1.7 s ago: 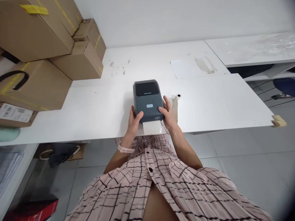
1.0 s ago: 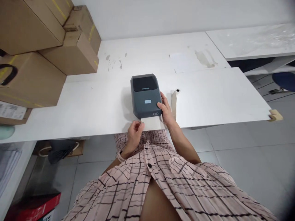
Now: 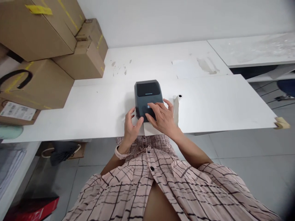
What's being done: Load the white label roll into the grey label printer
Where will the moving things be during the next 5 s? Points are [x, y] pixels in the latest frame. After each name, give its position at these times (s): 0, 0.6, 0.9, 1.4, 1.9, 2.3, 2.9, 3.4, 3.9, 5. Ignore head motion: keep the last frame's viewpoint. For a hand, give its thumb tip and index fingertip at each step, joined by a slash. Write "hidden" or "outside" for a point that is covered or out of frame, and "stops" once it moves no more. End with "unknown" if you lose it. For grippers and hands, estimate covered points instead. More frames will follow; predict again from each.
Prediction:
grey label printer: [148, 100] [148, 100] [149, 103] [149, 103] [150, 102] [148, 90] [147, 86] stops
large white label roll: hidden hidden hidden hidden hidden [148, 98] [147, 99] [170, 79] [168, 86] [168, 86]
small white label roll with black core: [179, 98] [179, 98] [179, 98] [179, 98] [179, 98] [179, 98] [179, 98] [179, 98] [179, 98] [148, 102]
left hand: [142, 118]/[135, 108] [139, 116]/[135, 106] [139, 117]/[134, 107] [138, 117]/[135, 106] [134, 114]/[129, 101] [140, 92]/[130, 80] [138, 103]/[138, 100] stops
right hand: [147, 113]/[145, 106] [168, 111]/[165, 102] [165, 113]/[165, 103] [165, 113]/[163, 103] [170, 109]/[169, 95] [167, 65]/[170, 43] [147, 104]/[136, 90] [169, 92]/[164, 62] [167, 91]/[166, 77] [147, 103]/[142, 98]

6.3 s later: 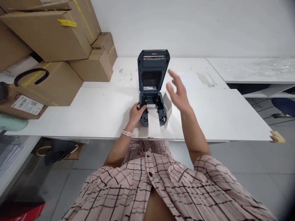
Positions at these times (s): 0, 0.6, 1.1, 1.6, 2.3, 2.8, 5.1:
grey label printer: [152, 91] [152, 104] stops
left hand: [146, 105]/[141, 103] [131, 108]/[132, 105] [157, 97]/[153, 82] [159, 103]/[156, 90] [153, 130]/[154, 132] [152, 131]/[154, 133] [144, 108]/[144, 100]
right hand: [167, 84]/[164, 71] [166, 100]/[160, 90] [157, 97]/[155, 83] [154, 100]/[153, 88] [155, 108]/[163, 93] unknown

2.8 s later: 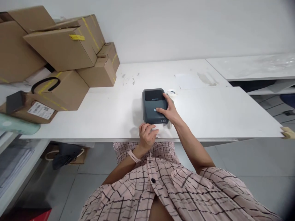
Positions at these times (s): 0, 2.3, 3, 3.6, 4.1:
grey label printer: [155, 106] [155, 106] [154, 94] [154, 94] [153, 92]
large white label roll: [171, 94] [171, 94] [171, 94] [170, 91] [156, 100]
small white label roll with black core: hidden [156, 107] [181, 106] stops
left hand: [156, 130]/[158, 132] [147, 108]/[147, 101] [146, 107]/[143, 100] stops

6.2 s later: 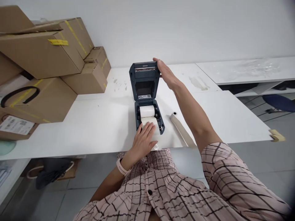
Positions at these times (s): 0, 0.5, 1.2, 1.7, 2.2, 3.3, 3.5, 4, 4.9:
grey label printer: [147, 101] [149, 114] [149, 115] [150, 115] [150, 115] [150, 116] [150, 116] [149, 108] [148, 103]
left hand: [158, 141]/[156, 126] [141, 135]/[139, 128] [144, 126]/[137, 118] [155, 143]/[151, 150] [153, 143]/[149, 150] [137, 131]/[134, 121] [135, 130]/[135, 120] [134, 106]/[132, 96] [141, 117]/[136, 103]
right hand: [159, 58]/[150, 59] [160, 118]/[154, 112] [158, 121]/[162, 109] [159, 124]/[152, 113] [152, 129]/[149, 120] [167, 127]/[164, 118] [166, 126]/[164, 118] [172, 103]/[165, 91] [150, 98]/[145, 96]

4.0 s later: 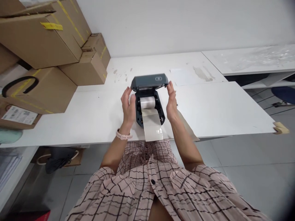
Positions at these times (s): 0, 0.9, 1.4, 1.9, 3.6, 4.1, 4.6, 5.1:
grey label printer: [149, 98] [149, 94] [148, 91] stops
large white label roll: [147, 103] [147, 103] [147, 103] [147, 102] [166, 96] stops
small white label roll with black core: [176, 106] [176, 106] hidden hidden [176, 106] [149, 105] stops
left hand: [133, 96]/[131, 86] [141, 108]/[136, 94] stops
right hand: [173, 92]/[166, 81] [150, 88]/[145, 86] [141, 87]/[141, 82] [145, 108]/[137, 95] [177, 111]/[172, 106] [148, 108]/[144, 103] [150, 120]/[144, 115] [150, 128]/[146, 118]

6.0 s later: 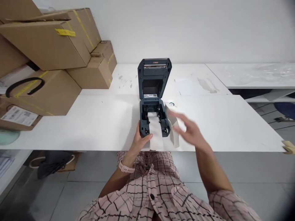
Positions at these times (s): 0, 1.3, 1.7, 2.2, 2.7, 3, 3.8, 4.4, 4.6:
grey label printer: [153, 100] [154, 117] [154, 118] [154, 118] [154, 118] [156, 115] [153, 100] stops
small white label roll with black core: [152, 115] [152, 115] [152, 115] [152, 115] [152, 115] [152, 115] [152, 115] [154, 118] [171, 119]
left hand: [152, 133]/[141, 119] [150, 123]/[142, 113] [144, 138]/[143, 133] [161, 143]/[158, 148] [156, 141]/[152, 150] [133, 127]/[133, 120] [146, 114]/[142, 108] [143, 114]/[140, 104] [142, 114]/[141, 105]
right hand: [171, 127]/[167, 113] [162, 123]/[168, 112] [162, 125]/[159, 117] [159, 136]/[161, 122] [155, 131]/[153, 122] [171, 127]/[173, 114] [153, 103]/[151, 102] [152, 118]/[145, 114] [175, 124]/[163, 113]

